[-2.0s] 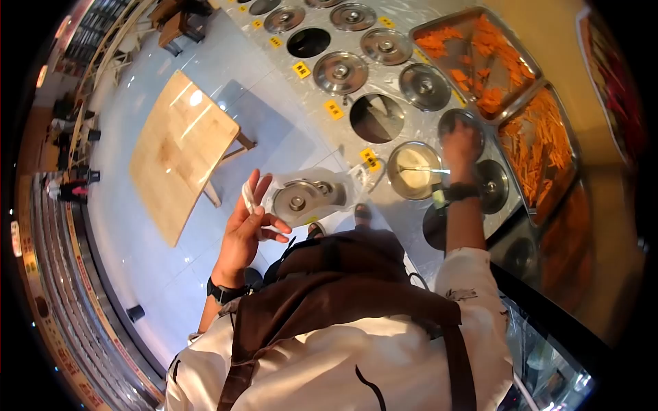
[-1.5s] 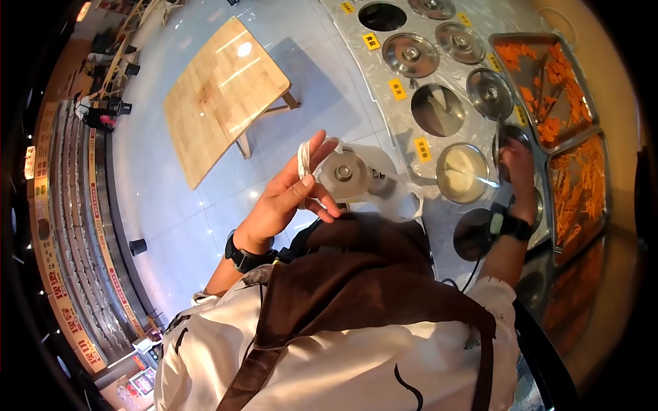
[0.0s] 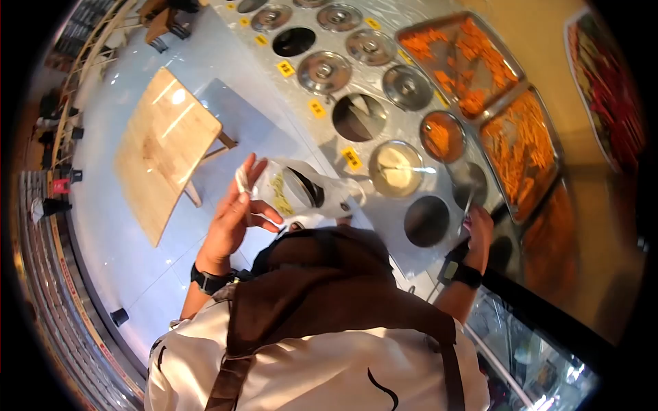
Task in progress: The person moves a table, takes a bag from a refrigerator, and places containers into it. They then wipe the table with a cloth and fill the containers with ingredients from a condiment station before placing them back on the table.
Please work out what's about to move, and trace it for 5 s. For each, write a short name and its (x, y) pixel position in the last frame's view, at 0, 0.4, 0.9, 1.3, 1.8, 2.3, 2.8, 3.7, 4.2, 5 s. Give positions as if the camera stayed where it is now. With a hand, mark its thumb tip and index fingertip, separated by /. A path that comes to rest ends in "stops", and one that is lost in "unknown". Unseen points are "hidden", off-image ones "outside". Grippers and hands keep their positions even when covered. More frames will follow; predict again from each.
translucent white plastic bag: (300, 191) (295, 200) (291, 197) (273, 192) (267, 170) (225, 129) (201, 115) (169, 97) (193, 53) (200, 22)
round steel lid with knob: (468, 214) (365, 203) (263, 195) (246, 185) (235, 162) hidden hidden hidden hidden hidden
round steel lid with knob: (407, 87) (407, 87) (407, 87) (404, 83) (352, 132) (212, 131) hidden hidden hidden hidden
round steel lid with knob: (370, 47) (370, 47) (370, 47) (370, 47) (370, 47) (370, 47) (370, 47) (370, 47) (364, 42) (190, 26)
left hand: (247, 190)/(253, 157) (248, 194)/(259, 158) (226, 208)/(235, 174) (218, 204)/(221, 173) (221, 169)/(232, 146) (180, 136)/(200, 120) unknown
right hand: (472, 206)/(469, 204) (398, 196)/(376, 186) (414, 105)/(421, 97) (399, 85)/(400, 78) (356, 130)/(345, 119) (305, 85)/(307, 78) (312, 61)/(313, 56) (344, 43)/(351, 40) (365, 40)/(371, 37) (297, 6)/(300, 3)

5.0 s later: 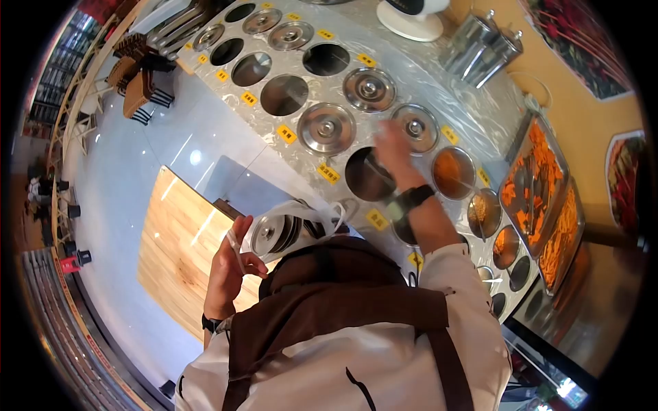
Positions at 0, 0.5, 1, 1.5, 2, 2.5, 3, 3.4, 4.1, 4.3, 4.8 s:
translucent white plastic bag: (288, 229) (224, 215) (244, 222) (243, 215) (226, 209) (228, 197) (202, 238) (208, 247) (134, 227) (136, 194) (136, 153)
round steel lid with knob: (414, 128) (412, 128) (247, 225) hidden hidden hidden hidden hidden hidden hidden hidden
round steel lid with knob: (326, 129) (326, 129) (326, 129) (321, 130) (266, 216) (260, 215) hidden hidden hidden hidden hidden
round steel lid with knob: (369, 89) (369, 89) (369, 89) (369, 89) (369, 89) (369, 89) (360, 91) (353, 105) hidden hidden hidden
left hand: (222, 254)/(240, 217) (191, 233)/(209, 203) (191, 241)/(212, 203) (198, 236)/(218, 205) (192, 222)/(217, 193) (182, 215)/(213, 185) (179, 223)/(203, 203) (171, 221)/(199, 198) (124, 213)/(150, 187) (116, 207)/(143, 179) (106, 171)/(132, 152)
right hand: (379, 132)/(380, 124) (406, 120)/(408, 116) (252, 220)/(246, 211) (319, 133)/(317, 120) (269, 209)/(262, 203) (245, 211)/(243, 205) (347, 85)/(348, 82) (317, 103)/(310, 97) (189, 200)/(192, 196) (208, 139)/(212, 140) (280, 45)/(289, 38)

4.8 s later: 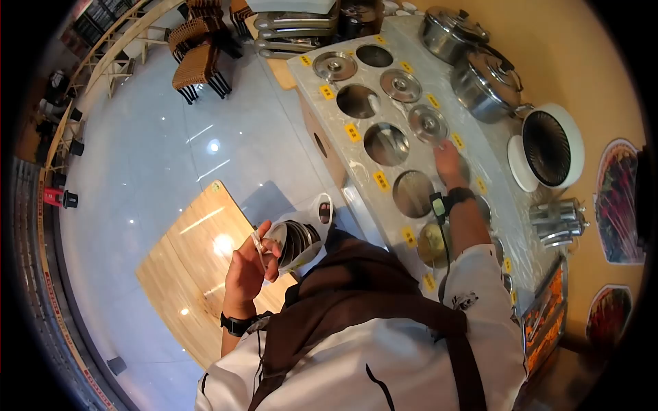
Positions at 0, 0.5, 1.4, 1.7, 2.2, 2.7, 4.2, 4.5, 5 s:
translucent white plastic bag: (294, 240) (283, 112) (291, 48) (274, 38) (268, 44) (264, 48) (284, 63) (259, 70) (198, 72)
round steel lid with knob: (400, 85) (400, 85) (400, 85) (398, 85) (357, 59) (258, 79) hidden hidden hidden
round steel lid with knob: (334, 66) (334, 66) (334, 66) (334, 66) (334, 66) (334, 66) (282, 128) (286, 135) (249, 131)
left hand: (231, 249)/(270, 222) (235, 116)/(255, 121) (246, 37)/(272, 53) (246, 30)/(265, 49) (237, 35)/(255, 52) (222, 41)/(247, 56) (221, 43)/(246, 57) (194, 66)/(221, 71) (154, 80)/(181, 78)
right hand: (434, 144)/(441, 139) (424, 121)/(426, 115) (333, 54)/(331, 57) (394, 78)/(400, 75) (350, 51)/(345, 47) (270, 70)/(266, 73) (298, 77)/(298, 67) (311, 115)/(311, 112) (264, 119)/(272, 117)

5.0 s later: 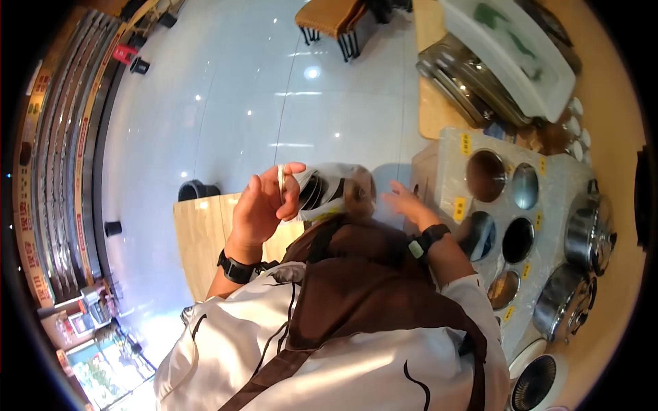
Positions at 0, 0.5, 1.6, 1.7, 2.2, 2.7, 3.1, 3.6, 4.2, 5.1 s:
translucent white plastic bag: (334, 192) (309, 112) outside outside outside outside outside outside outside outside
round steel lid with knob: (358, 193) (346, 138) (302, 26) (304, 19) hidden hidden hidden hidden hidden hidden
left hand: (250, 171)/(302, 164) (213, 72)/(271, 72) outside outside outside outside outside outside outside outside
right hand: (382, 194)/(391, 181) (349, 145)/(357, 135) outside outside outside outside outside outside outside outside

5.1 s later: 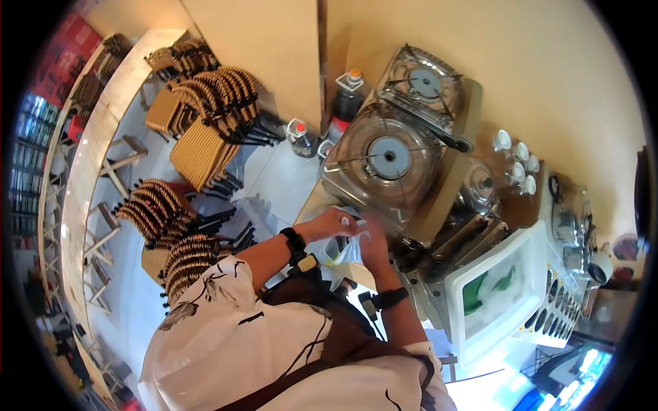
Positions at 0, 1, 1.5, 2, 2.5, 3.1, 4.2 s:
translucent white plastic bag: (339, 252) (335, 232) (329, 232) (318, 227) (321, 225) (321, 232) (361, 257)
left hand: (353, 230)/(357, 229) (302, 215)/(307, 219) (319, 207)/(320, 213) (335, 228)/(335, 227) (332, 229)/(332, 225) (327, 219)/(327, 215) (470, 309)/(483, 297)
right hand: (365, 233)/(361, 227) (368, 240)/(367, 241) (359, 221)/(359, 227) (337, 222)/(331, 207) (342, 238)/(341, 232) (335, 218)/(332, 215) (483, 302)/(502, 282)

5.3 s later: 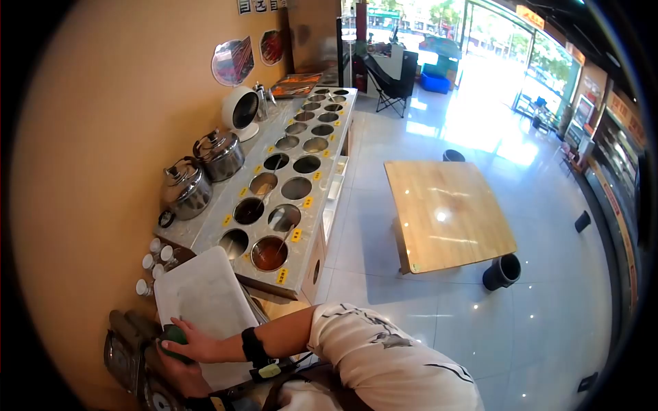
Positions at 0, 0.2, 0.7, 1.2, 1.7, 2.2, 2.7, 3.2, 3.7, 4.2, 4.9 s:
green cloth: (176, 343) (179, 342) (184, 344) (186, 344) (183, 338) (165, 351) (168, 360) (173, 331) (184, 356) (371, 300) (456, 270)
left hand: (157, 342)/(161, 330) (163, 337)/(171, 324) (172, 345)/(181, 332) (194, 342)/(203, 341) (212, 339)/(205, 336) (163, 349)/(175, 343) (181, 361)/(188, 361) (188, 336)/(187, 330) (176, 356)/(194, 348) (323, 304)/(334, 301) (431, 258)/(426, 260)
right hand: (167, 340)/(172, 315) (167, 336)/(175, 326) (172, 332)/(164, 325) (171, 342)/(172, 338) (178, 337)/(182, 331) (156, 342)/(153, 315) (154, 357)/(152, 347) (169, 335)/(173, 326) (178, 354)/(177, 331) (418, 271)/(409, 268) (486, 266)/(486, 269)

